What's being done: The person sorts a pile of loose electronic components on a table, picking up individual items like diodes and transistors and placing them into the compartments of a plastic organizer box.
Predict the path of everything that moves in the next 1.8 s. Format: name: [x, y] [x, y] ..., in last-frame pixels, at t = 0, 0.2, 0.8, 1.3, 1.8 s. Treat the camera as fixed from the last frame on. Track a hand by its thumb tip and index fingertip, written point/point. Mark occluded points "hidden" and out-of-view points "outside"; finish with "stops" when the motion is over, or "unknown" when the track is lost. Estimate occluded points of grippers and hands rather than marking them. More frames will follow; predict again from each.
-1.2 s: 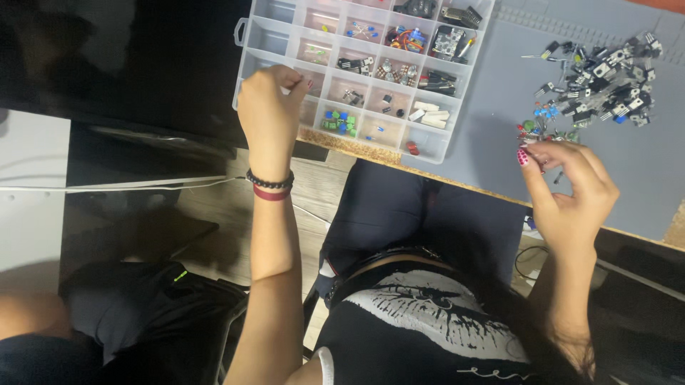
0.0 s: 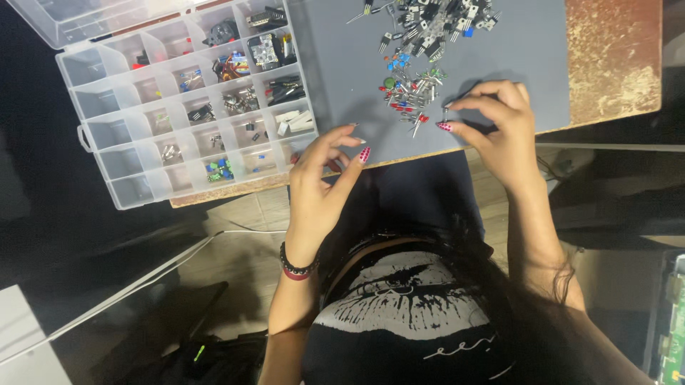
small dark component with metal leads: [445, 111] [447, 111] hidden hidden [351, 154]
left hand: [362, 156]/[351, 128] [358, 156]/[351, 133] [358, 156]/[353, 138] [375, 153]/[376, 136] [348, 151]/[360, 182]
right hand: [443, 124]/[451, 106] [441, 122]/[454, 108] [445, 113]/[459, 111] [381, 124]/[391, 158] [364, 149]/[362, 154]

